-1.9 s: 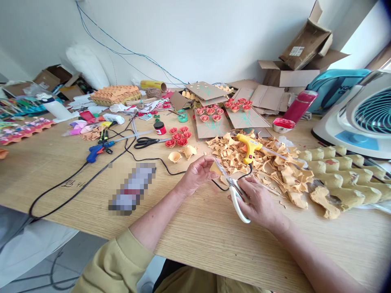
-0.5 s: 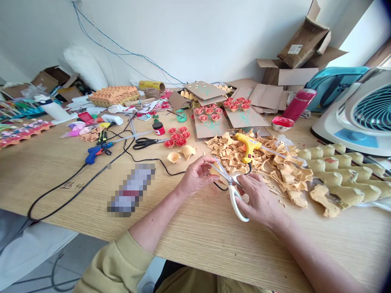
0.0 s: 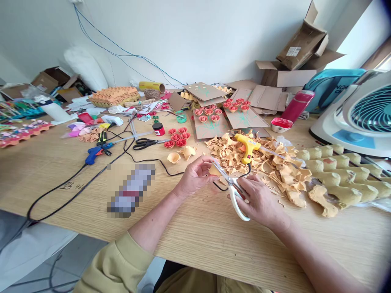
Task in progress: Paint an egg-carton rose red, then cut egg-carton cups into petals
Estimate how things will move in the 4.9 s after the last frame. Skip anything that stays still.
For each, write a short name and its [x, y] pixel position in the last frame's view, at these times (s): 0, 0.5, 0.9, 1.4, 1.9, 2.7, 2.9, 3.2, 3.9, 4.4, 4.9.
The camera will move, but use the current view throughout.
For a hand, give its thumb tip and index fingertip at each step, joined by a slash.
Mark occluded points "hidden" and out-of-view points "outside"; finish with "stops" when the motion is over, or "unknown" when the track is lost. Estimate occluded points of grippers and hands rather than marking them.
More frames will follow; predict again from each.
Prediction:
left hand: [220, 181]/[216, 164] [218, 175]/[217, 159] [217, 171]/[216, 159] [220, 177]/[214, 164] [219, 177]/[215, 164] [214, 169]/[215, 157] [214, 168]/[214, 157] [219, 173]/[215, 162] [218, 175]/[212, 163] [215, 170]/[212, 157] [216, 168]/[215, 159]
right hand: [232, 193]/[244, 200] [231, 188]/[239, 196] [231, 191]/[236, 194] [231, 192]/[236, 191] [232, 194]/[240, 198] [233, 188]/[243, 195] [231, 191]/[238, 194] [231, 192]/[238, 193] [230, 194]/[242, 200] [232, 188]/[242, 196] [232, 192]/[238, 192]

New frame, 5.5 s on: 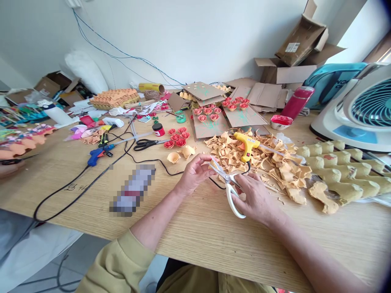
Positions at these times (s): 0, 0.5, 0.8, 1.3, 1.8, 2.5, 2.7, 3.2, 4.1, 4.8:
white-handled scissors: [229, 182] [230, 182] [235, 178] [228, 181] [229, 182] [234, 179] [230, 181] [230, 180] [234, 178] [239, 174]
left hand: [217, 172]/[211, 162] [215, 171]/[211, 160] [212, 166]/[212, 157] [216, 169]/[214, 161] [217, 173]/[212, 162] [214, 168]/[213, 157] [213, 166]/[211, 156] [216, 171]/[212, 161] [214, 169]/[210, 158] [205, 161]/[213, 156]
right hand: [231, 191]/[238, 194] [229, 189]/[241, 197] [233, 185]/[240, 192] [230, 190]/[236, 191] [230, 191]/[239, 195] [233, 185]/[241, 193] [230, 189]/[238, 192] [231, 190]/[238, 191] [233, 185]/[242, 193] [234, 182]/[239, 192]

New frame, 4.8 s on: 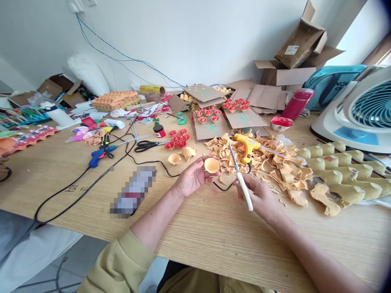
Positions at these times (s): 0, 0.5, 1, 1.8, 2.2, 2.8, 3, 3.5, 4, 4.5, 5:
white-handled scissors: [239, 176] [241, 176] [238, 177] [236, 178] [235, 180] [230, 188] stops
left hand: [206, 163]/[214, 158] [210, 172]/[217, 163] [205, 161]/[212, 155] [211, 167]/[214, 155] [209, 163]/[214, 155] [216, 171]/[211, 162] [218, 173]/[213, 164] [219, 175]/[212, 165] [217, 174]/[210, 161] [219, 174]/[211, 161] [220, 175]/[211, 163]
right hand: [235, 183]/[240, 194] [235, 183]/[239, 191] [233, 184]/[238, 192] [233, 186]/[237, 194] [231, 186]/[238, 195] [225, 195]/[230, 200] [225, 196]/[231, 202] [226, 194]/[230, 201] [225, 193]/[234, 202] [226, 192]/[235, 199] [226, 195]/[228, 200]

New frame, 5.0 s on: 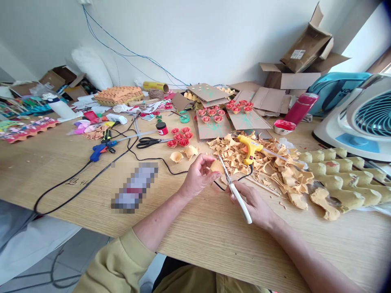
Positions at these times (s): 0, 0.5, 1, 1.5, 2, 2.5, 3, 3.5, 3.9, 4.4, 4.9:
orange egg-carton cup: [216, 167] [217, 166] [218, 166] [218, 167] [217, 166] [215, 162] [219, 166] [219, 167] [217, 164] [216, 164] [206, 161]
left hand: [223, 175]/[214, 163] [223, 174]/[215, 161] [225, 175]/[215, 162] [225, 175]/[216, 164] [223, 174]/[215, 163] [219, 169]/[215, 158] [223, 174]/[214, 165] [223, 175]/[214, 166] [219, 171]/[213, 162] [218, 170]/[214, 160] [208, 161]/[209, 154]
right hand: [228, 195]/[230, 200] [229, 191]/[235, 200] [228, 193]/[233, 201] [228, 194]/[233, 201] [227, 194]/[238, 202] [228, 191]/[233, 198] [230, 192]/[229, 198] [228, 191]/[237, 200] [226, 191]/[234, 200] [232, 188]/[231, 197] [233, 190]/[233, 196]

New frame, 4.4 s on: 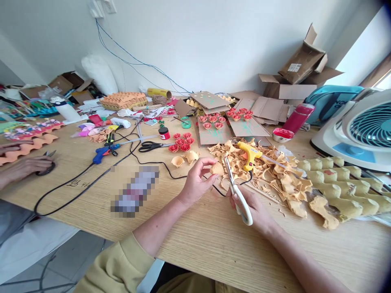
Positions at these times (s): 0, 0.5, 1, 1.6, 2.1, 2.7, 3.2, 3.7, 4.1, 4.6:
white-handled scissors: [236, 190] [238, 190] [234, 189] [233, 193] [226, 200] [226, 208] [226, 209] [227, 193] stops
orange egg-carton cup: [217, 169] [207, 166] [182, 176] [182, 186] [180, 188] [174, 185] stops
left hand: [219, 175]/[215, 165] [208, 166]/[209, 159] [183, 181]/[179, 175] [180, 190]/[186, 179] [186, 196]/[184, 179] [178, 189]/[177, 177] [175, 187]/[173, 175] [184, 162]/[187, 156] [181, 166]/[179, 166] [176, 164]/[178, 166]
right hand: [232, 193]/[231, 203] [233, 195]/[233, 202] [230, 199]/[230, 204] [228, 201]/[229, 205] [227, 207]/[235, 211] [227, 213]/[237, 215] [230, 213]/[239, 214] [228, 202]/[234, 203] stops

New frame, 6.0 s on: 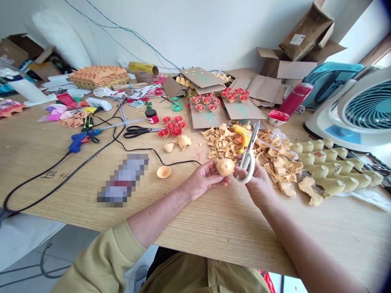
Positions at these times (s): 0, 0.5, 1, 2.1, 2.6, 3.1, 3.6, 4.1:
white-handled scissors: [249, 151] [251, 152] [249, 154] [244, 160] [246, 156] [234, 174] [228, 176] [229, 177]
orange egg-carton cup: [225, 167] [224, 167] [226, 170] [226, 180] [219, 174] [209, 161] [210, 160] [213, 161]
left hand: [228, 178]/[228, 167] [228, 178]/[225, 173] [231, 185]/[226, 173] [229, 191]/[227, 179] [225, 179]/[221, 172] [209, 162]/[207, 159] [213, 166]/[211, 158] [216, 170]/[217, 159]
right hand: [235, 167]/[237, 160] [235, 168]/[238, 160] [234, 171]/[236, 162] [231, 180]/[231, 169] [231, 176]/[233, 166] [228, 183]/[234, 186] [226, 187]/[231, 184] [228, 186]/[232, 182]

